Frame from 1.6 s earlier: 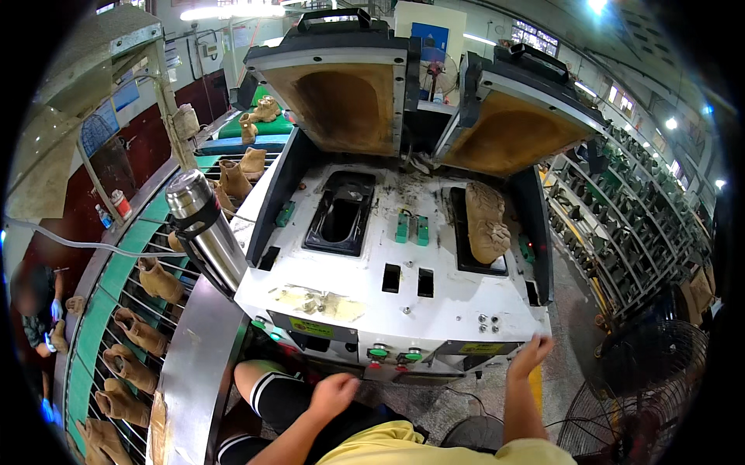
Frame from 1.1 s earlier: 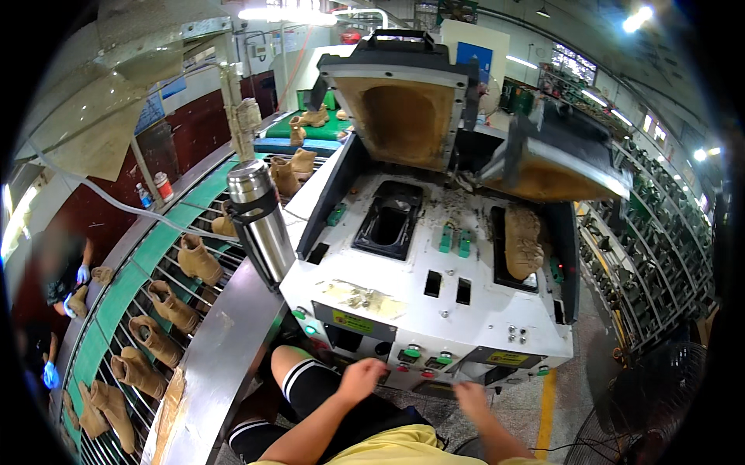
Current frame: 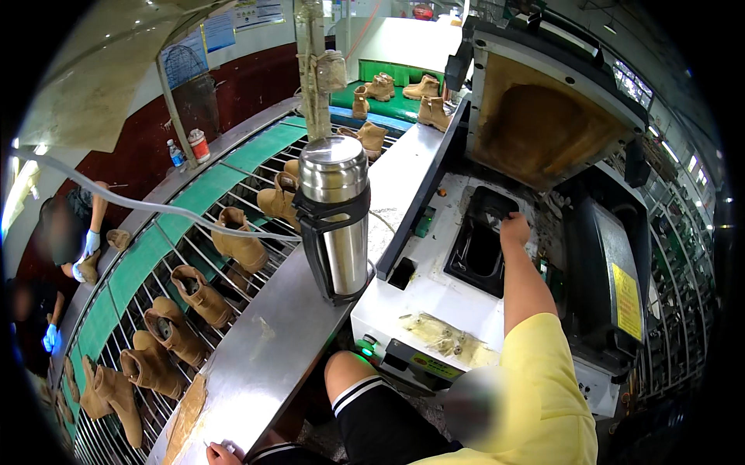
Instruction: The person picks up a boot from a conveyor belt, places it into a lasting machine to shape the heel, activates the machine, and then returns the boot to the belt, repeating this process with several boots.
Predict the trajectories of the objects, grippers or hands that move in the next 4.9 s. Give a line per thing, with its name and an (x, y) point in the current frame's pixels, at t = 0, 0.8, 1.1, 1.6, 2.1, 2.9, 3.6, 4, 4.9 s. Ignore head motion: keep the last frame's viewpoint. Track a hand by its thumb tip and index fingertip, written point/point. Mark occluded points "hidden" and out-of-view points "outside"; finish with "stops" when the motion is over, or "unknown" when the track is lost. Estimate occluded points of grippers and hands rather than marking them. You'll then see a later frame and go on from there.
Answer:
tan ankle boot: hidden (93, 400) (93, 400) (102, 386) (96, 364) outside (458, 281) (505, 222) (492, 227)
left hand: (214, 445)/(220, 448) (225, 428)/(234, 429) (158, 440)/(161, 438) (112, 403)/(117, 418) (100, 369)/(98, 370) outside (255, 404)/(255, 401) (239, 410)/(241, 412) (236, 412)/(239, 413)
right hand: (505, 218)/(510, 214) (240, 370)/(241, 365) (207, 406)/(213, 401) (206, 413)/(217, 411) (202, 417)/(212, 415) outside/(195, 439) (491, 293)/(509, 249) (512, 194)/(533, 185) (483, 209)/(498, 207)

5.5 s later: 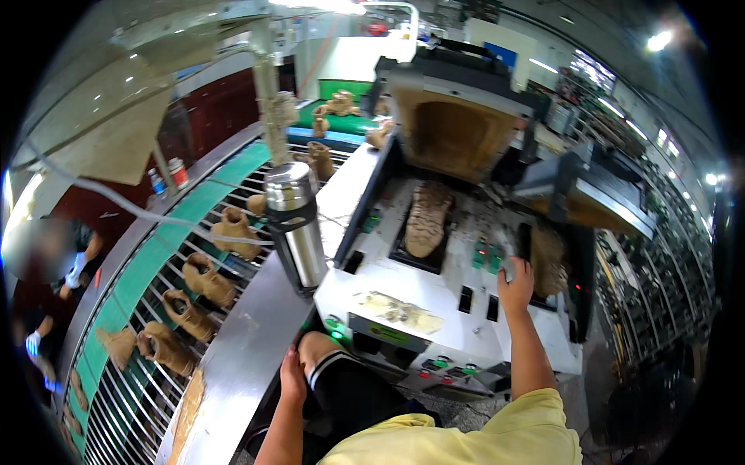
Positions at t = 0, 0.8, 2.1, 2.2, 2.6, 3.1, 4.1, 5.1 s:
tan ankle boot: (547, 260) (557, 254) (149, 374) (151, 369) (158, 357) stops
tan ankle boot: (118, 345) (118, 345) (118, 345) (118, 345) (118, 345) (122, 344) (290, 410) (500, 367)
left hand: (290, 352)/(292, 344) (248, 386)/(256, 383) (155, 376)/(150, 379) (160, 374)/(151, 377) (136, 381)/(135, 379) (117, 351)/(116, 354) outside (421, 407)/(412, 382)
right hand: (503, 270)/(512, 258) (554, 265)/(581, 248) (240, 386)/(236, 380) (235, 385)/(232, 379) (218, 387)/(222, 381) (216, 389)/(221, 384) (314, 380)/(287, 380) (510, 391)/(527, 311)

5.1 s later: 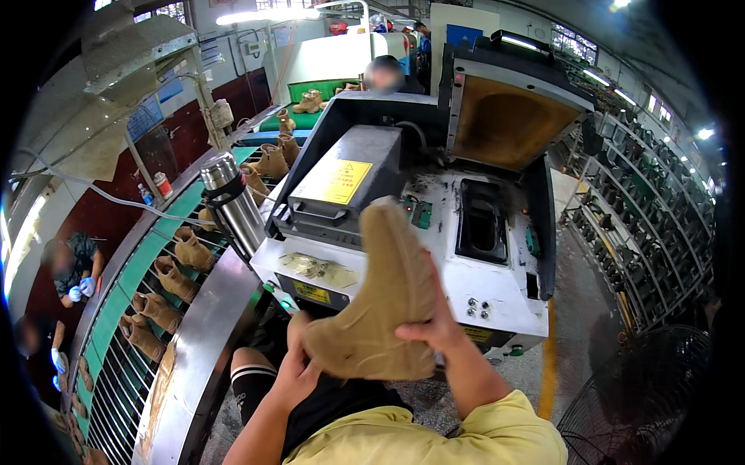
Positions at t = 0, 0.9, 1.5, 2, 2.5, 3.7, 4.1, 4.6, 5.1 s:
tan ankle boot: hidden hidden hidden (352, 199) (352, 175) (187, 328) (164, 399) (153, 375) (138, 344)
tan ankle boot: (378, 302) (488, 210) (460, 210) stops
left hand: (327, 356)/(317, 329) (198, 384)/(203, 389) (262, 355)/(262, 356) (380, 348)/(384, 350) (210, 386)/(217, 388) (175, 364)/(186, 348) (179, 416)/(173, 419) (168, 386)/(161, 393) (155, 350)/(143, 359)
right hand: (397, 333)/(426, 247) (482, 197)/(504, 185) (517, 283)/(522, 286) (497, 370)/(493, 376) (330, 194)/(356, 167) (197, 352)/(194, 323) (62, 344)/(64, 346) (80, 314)/(80, 317) (80, 296)/(79, 300)

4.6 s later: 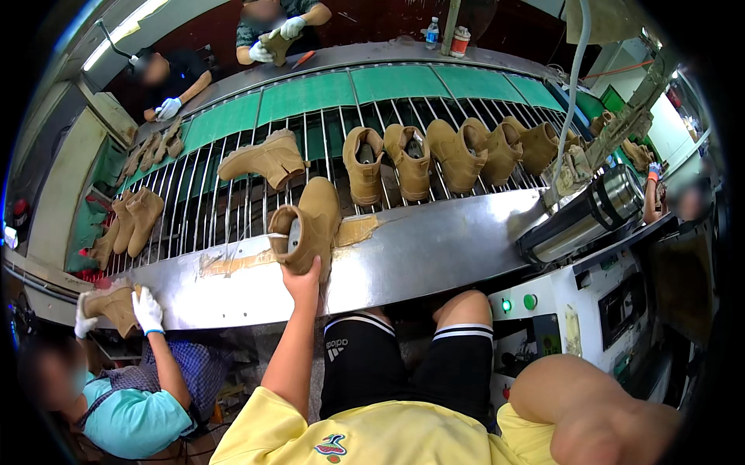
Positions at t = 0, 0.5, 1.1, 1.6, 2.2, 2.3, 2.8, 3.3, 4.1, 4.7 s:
tan ankle boot: (307, 227) (314, 168) (330, 171) stops
tan ankle boot: (265, 160) (265, 160) (259, 156) (249, 150) (305, 289) (336, 325) (622, 421) (662, 322) (664, 337) (670, 349)
left hand: (317, 257)/(296, 250) (330, 195)/(304, 188) (289, 180)/(280, 182) (225, 144)/(224, 153) (246, 247)/(246, 257) (273, 278)/(270, 285) (424, 295)/(406, 304) (360, 270)/(356, 286) (357, 265)/(352, 279) (355, 264)/(353, 277)
right hand: outside (594, 458)/(566, 423) (491, 368)/(493, 366) (493, 395)/(495, 393) (367, 289)/(317, 292) (387, 307)/(342, 298) (563, 399)/(587, 351) (652, 306)/(664, 309) (628, 299)/(638, 310) (622, 300)/(631, 303)

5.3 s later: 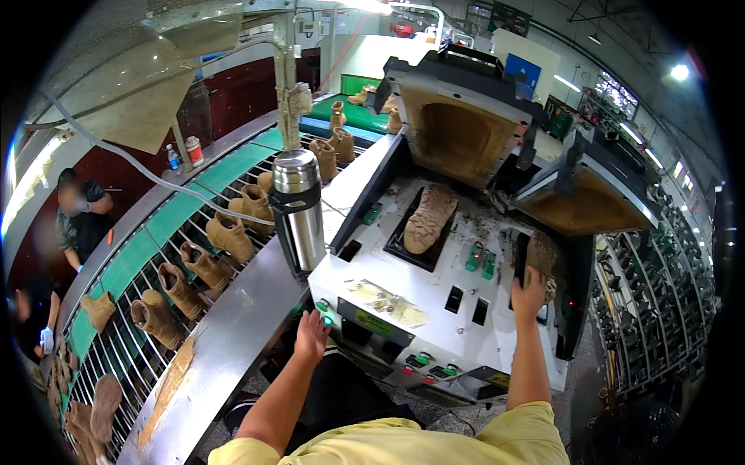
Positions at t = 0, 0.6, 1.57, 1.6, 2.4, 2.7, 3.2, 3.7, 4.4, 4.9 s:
tan ankle boot: (540, 265) (542, 271) (203, 359) (189, 364) (145, 325) (151, 322) stops
tan ankle boot: (105, 405) (105, 405) (105, 405) (105, 405) (105, 405) (106, 374) (96, 379) (96, 395) (357, 366) (500, 346)
left hand: (305, 312)/(316, 309) (269, 380)/(272, 381) (202, 405)/(212, 370) (183, 406)/(193, 373) (163, 339)/(144, 332) (142, 368)/(129, 353) (89, 367)/(80, 368) (141, 412)/(124, 391) (292, 377)/(290, 357) (407, 368)/(405, 341)
right hand: (517, 280)/(530, 268) (543, 273)/(567, 257) (271, 388)/(263, 365) (250, 389)/(242, 369) (219, 372)/(219, 366) (216, 374)/(218, 369) (214, 374)/(212, 362) (174, 386)/(174, 343) (353, 399)/(357, 332) (482, 369)/(511, 320)

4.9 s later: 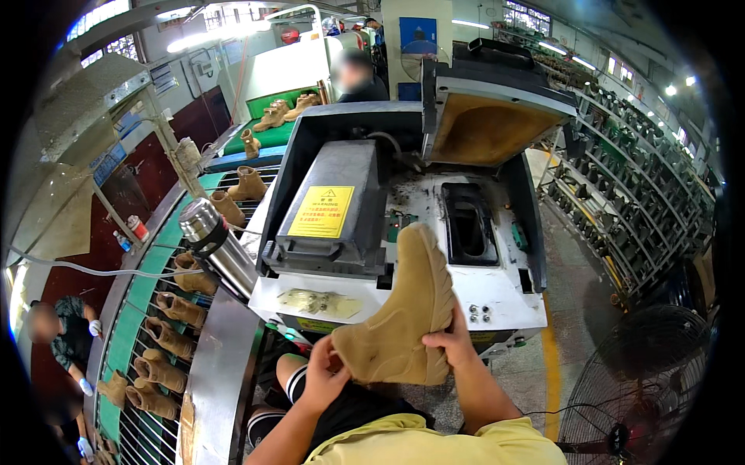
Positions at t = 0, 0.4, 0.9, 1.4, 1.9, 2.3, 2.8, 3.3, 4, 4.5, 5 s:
tan ankle boot: hidden hidden hidden hidden hidden (338, 209) (338, 209) (350, 209) (311, 261) (176, 461) (152, 419)
tan ankle boot: (404, 320) (485, 204) (470, 214) (474, 209) (479, 213) (474, 222) (474, 222) hidden hidden hidden hidden
left hand: (353, 362)/(341, 336) (227, 404)/(225, 402) (223, 423)/(223, 423) (282, 377)/(283, 376) (365, 377)/(362, 374) (418, 355)/(419, 354) (256, 389)/(259, 388) (232, 426)/(236, 424) (261, 412)/(259, 404) outside (172, 422)/(160, 427)
right hand: (423, 341)/(444, 278) (493, 194)/(521, 173) (465, 199)/(490, 184) (467, 233)/(480, 210) (478, 249)/(487, 228) (527, 339)/(525, 347) (348, 306)/(346, 294) (333, 204)/(353, 169) (316, 315)/(322, 272) (235, 443)/(219, 428) (224, 399)/(221, 394)

